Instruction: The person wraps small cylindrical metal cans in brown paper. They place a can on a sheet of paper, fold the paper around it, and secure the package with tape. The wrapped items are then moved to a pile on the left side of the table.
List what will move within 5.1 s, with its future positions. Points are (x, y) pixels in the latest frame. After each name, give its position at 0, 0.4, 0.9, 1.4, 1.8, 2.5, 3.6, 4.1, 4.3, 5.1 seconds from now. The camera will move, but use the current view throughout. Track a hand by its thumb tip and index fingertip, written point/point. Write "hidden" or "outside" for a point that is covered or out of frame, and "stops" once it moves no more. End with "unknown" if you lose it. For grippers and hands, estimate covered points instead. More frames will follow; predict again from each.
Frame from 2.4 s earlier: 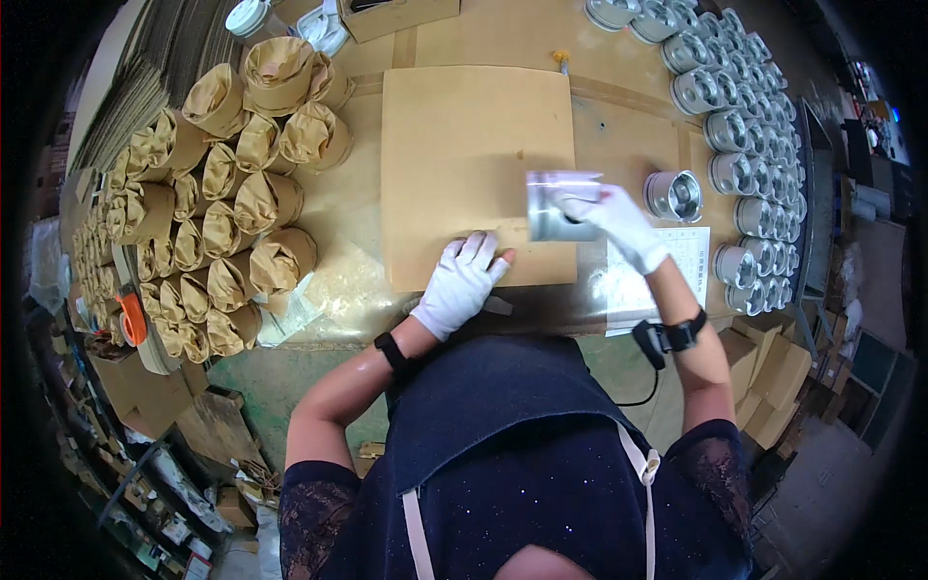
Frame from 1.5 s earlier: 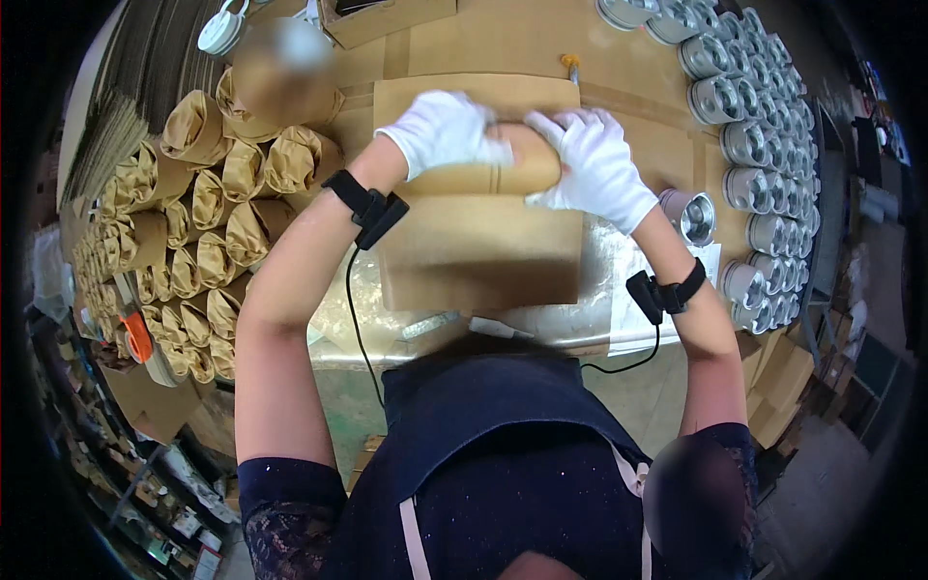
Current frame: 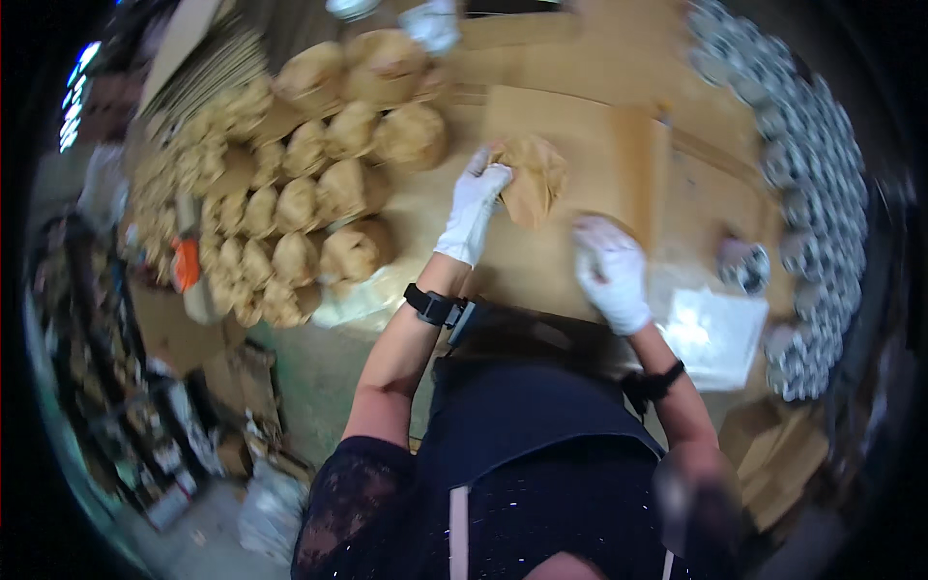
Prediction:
silver metal can: (742, 264) (742, 264) (742, 264) (737, 261) (583, 256) hidden hidden hidden hidden hidden
brown wrapping paper: (529, 177) (259, 166) stops
brown wrapping paper: (566, 203) (566, 203) (566, 203) (599, 232) (585, 223) (618, 194) (600, 144) (368, 181) (293, 146) (295, 140)
left hand: (498, 167)/(493, 146) (235, 174)/(255, 169) (565, 310)/(591, 274) (584, 310)/(604, 292) (535, 309)/(549, 290) (584, 226)/(589, 171) (576, 149)/(555, 138) (335, 188)/(349, 176) (275, 156)/(293, 154) (560, 312)/(580, 293)
right hand: (585, 258)/(574, 237) (608, 249)/(600, 235) (636, 249)/(636, 238) (720, 256)/(738, 267) (595, 232)/(581, 241) (611, 235)/(620, 173) (621, 177)/(630, 151) (611, 229)/(603, 209) (614, 233)/(604, 216) (776, 156)/(793, 169)

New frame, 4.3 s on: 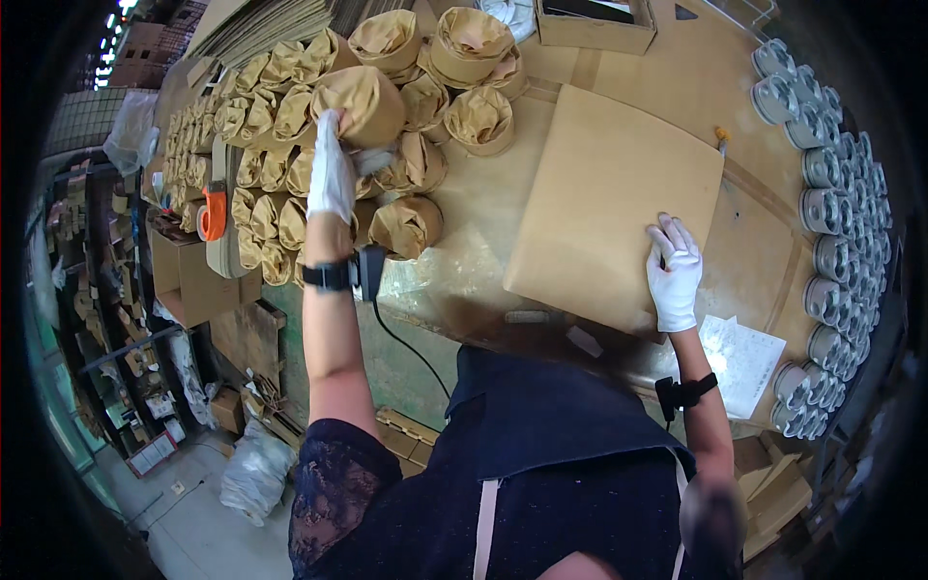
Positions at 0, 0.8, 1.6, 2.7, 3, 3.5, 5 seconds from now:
silver metal can: (776, 100) (818, 212) (649, 237) hidden hidden hidden hidden
brown wrapping paper: (615, 207) (626, 213) (634, 195) (652, 167) (669, 181) (561, 196) (480, 181)
left hand: (338, 111)/(354, 113) (598, 317)/(621, 301) (619, 241)/(627, 228) (632, 135)/(618, 117) (657, 167)/(625, 141) (539, 190)/(529, 172) (598, 295)/(613, 278)
right hand: (661, 249)/(655, 231) (817, 203)/(830, 219) (653, 230)/(660, 237) (655, 196)/(695, 160) (685, 210)/(700, 175) (582, 253)/(570, 231) (638, 253)/(633, 257)

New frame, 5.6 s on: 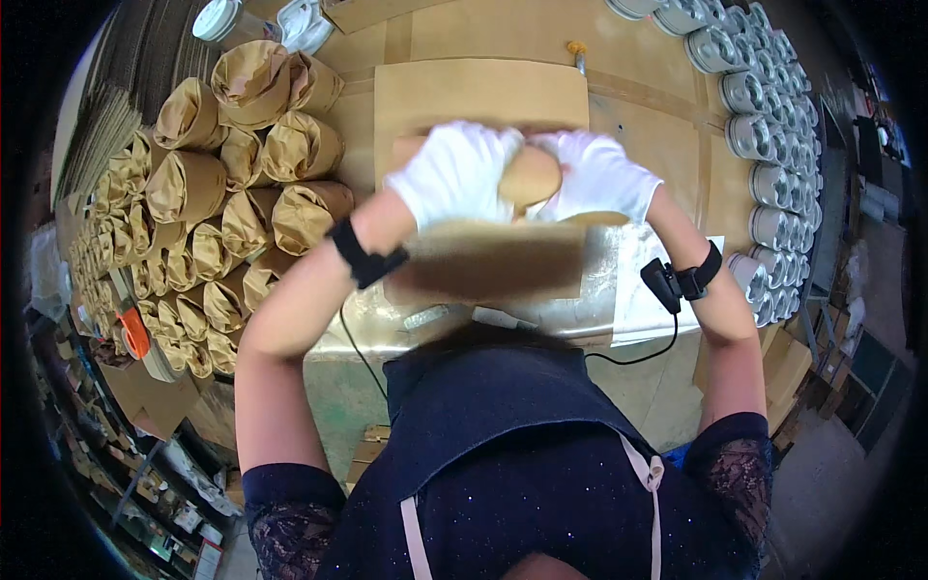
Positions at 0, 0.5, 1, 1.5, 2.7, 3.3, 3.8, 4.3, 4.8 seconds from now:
silver metal can: hidden hidden hidden outside (632, 17) (656, 244) (657, 244) (665, 244) (630, 247)
silver metal can: hidden hidden hidden hidden (669, 17) (694, 220) stops
brown wrapping paper: (525, 177) (517, 116) (495, 122) (306, 177) (232, 162) stops
brown wrapping paper: (483, 254) (483, 254) (483, 254) (483, 254) (461, 188) (482, 185) stops
left hand: (509, 201)/(504, 142) (462, 97)/(456, 69) (481, 132)/(440, 122) (273, 177)/(285, 154) (486, 303)/(496, 267) (518, 301)/(528, 264) (546, 303)/(567, 267) (562, 299)/(581, 264) (522, 281)/(538, 262)
right hand: (539, 208)/(532, 140) (517, 149)/(549, 91) (538, 143)/(540, 111) (541, 171)/(528, 150) (654, 22)/(664, 10) (673, 230)/(683, 210) (626, 242)/(657, 248) (623, 240)/(658, 247) (607, 225)/(611, 219)

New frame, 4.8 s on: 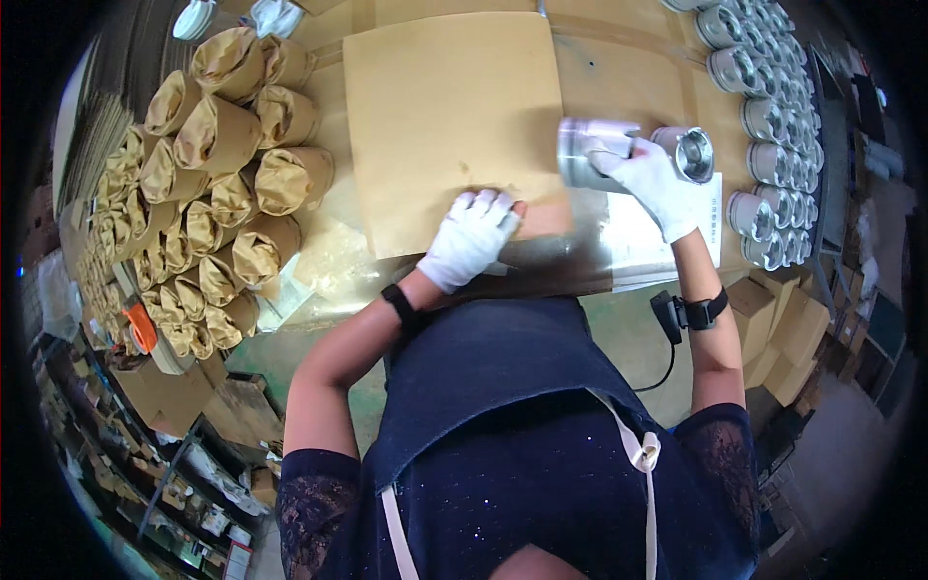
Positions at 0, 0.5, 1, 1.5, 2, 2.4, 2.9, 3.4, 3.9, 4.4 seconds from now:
silver metal can: (597, 154) (454, 86) hidden hidden hidden hidden hidden hidden hidden hidden
silver metal can: (684, 154) (684, 154) (684, 154) (684, 154) (684, 154) (684, 154) (684, 154) (684, 154) (650, 142) (483, 110)
brown wrapping paper: (455, 133) (442, 115) (474, 82) (474, 62) (435, 63) (297, 241) (138, 269) stops
brown wrapping paper: hidden hidden (442, 146) (442, 146) (442, 146) (442, 146) (442, 146) (442, 146) (455, 134) (452, 126)
left hand: (509, 226)/(523, 204) (455, 112)/(455, 90) (479, 88)/(457, 48) (442, 46)/(407, 26) (444, 79)/(384, 54) (273, 238)/(278, 194) (132, 286)/(140, 280) (503, 254)/(514, 201) (519, 235)/(532, 215) (447, 122)/(453, 105)
right hand: (587, 156)/(594, 154) (483, 110)/(506, 81) (511, 111)/(504, 42) (487, 90)/(506, 35) (471, 118)/(472, 70) (515, 131)/(508, 106) (525, 133)/(513, 113) (570, 135)/(573, 122) (639, 139)/(652, 138) (492, 123)/(521, 111)

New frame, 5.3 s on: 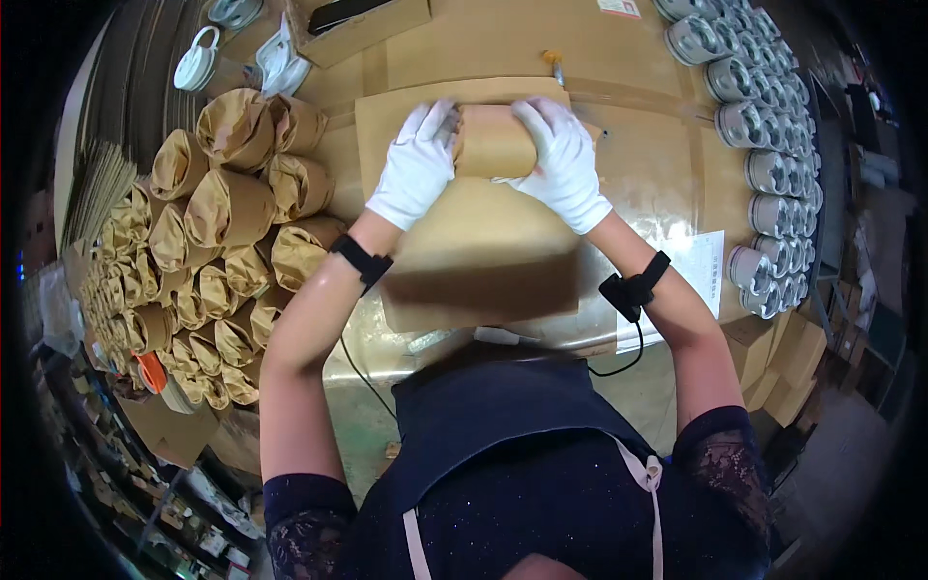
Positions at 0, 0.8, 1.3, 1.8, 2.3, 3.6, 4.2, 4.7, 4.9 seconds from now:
silver metal can: hidden hidden outside outside outside (645, 229) (491, 274) hidden hidden
silver metal can: hidden hidden hidden hidden outside (684, 198) stops
brown wrapping paper: (496, 141) (444, 155) (195, 328) (159, 324) stops
brown wrapping paper: (478, 239) (478, 239) (478, 239) (478, 239) (478, 239) (475, 206) (470, 216) (491, 201) (506, 184)
left hand: (449, 146)/(456, 113) (457, 170)/(393, 140) (176, 348)/(189, 321) (236, 297)/(216, 283) (473, 321)/(491, 303) (508, 306)/(529, 279) (482, 320)/(485, 302) (499, 215)/(491, 166) (493, 200)/(471, 156)
right hand: (493, 171)/(514, 106) (476, 225)/(470, 181) (544, 191)/(534, 181) (587, 106)/(586, 92) outside (643, 228)/(677, 219) (494, 241)/(484, 243) (509, 238)/(504, 170) (520, 223)/(514, 152)

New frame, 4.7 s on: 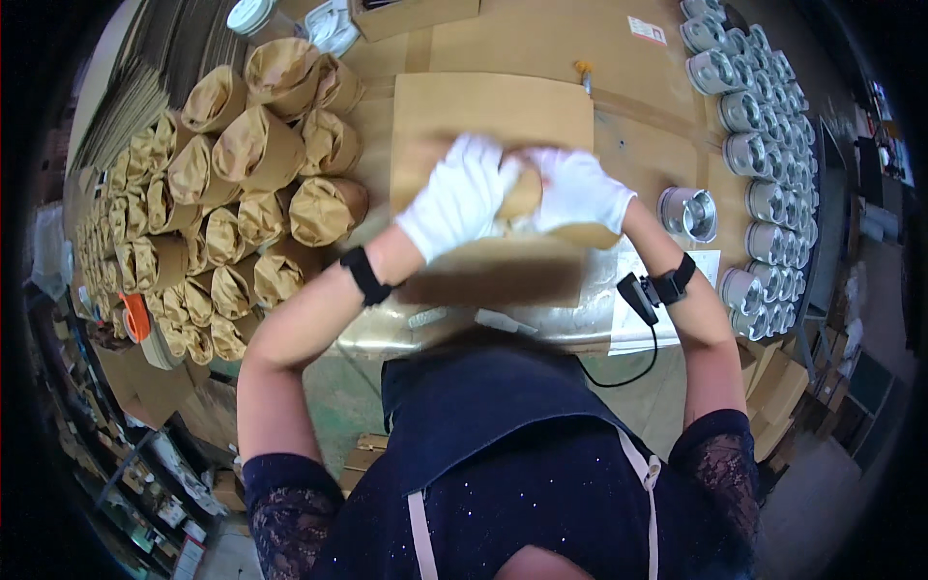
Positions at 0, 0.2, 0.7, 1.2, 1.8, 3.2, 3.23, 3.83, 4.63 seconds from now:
silver metal can: (687, 213) (687, 213) (687, 213) (687, 213) (687, 213) (603, 213) (580, 219) hidden hidden
brown wrapping paper: (510, 186) (526, 172) (512, 138) (495, 144) (353, 238) (185, 251) stops
brown wrapping paper: hidden (507, 230) (507, 230) (507, 230) (507, 230) (493, 202) (492, 203) (497, 166) (522, 134)
left hand: (517, 199)/(516, 152) (511, 186)/(496, 143) (467, 111)/(469, 84) (474, 142)/(441, 113) (323, 239)/(328, 182) (508, 303)/(520, 286) (501, 305)/(514, 288) (492, 135)/(487, 114) (476, 124)/(464, 98)
right hand: (523, 223)/(524, 161) (535, 210)/(537, 145) (516, 176)/(547, 119) (533, 172)/(547, 140) (537, 222)/(527, 207) (606, 215)/(608, 204) (584, 217)/(583, 206) (507, 190)/(516, 135) (515, 166)/(543, 109)

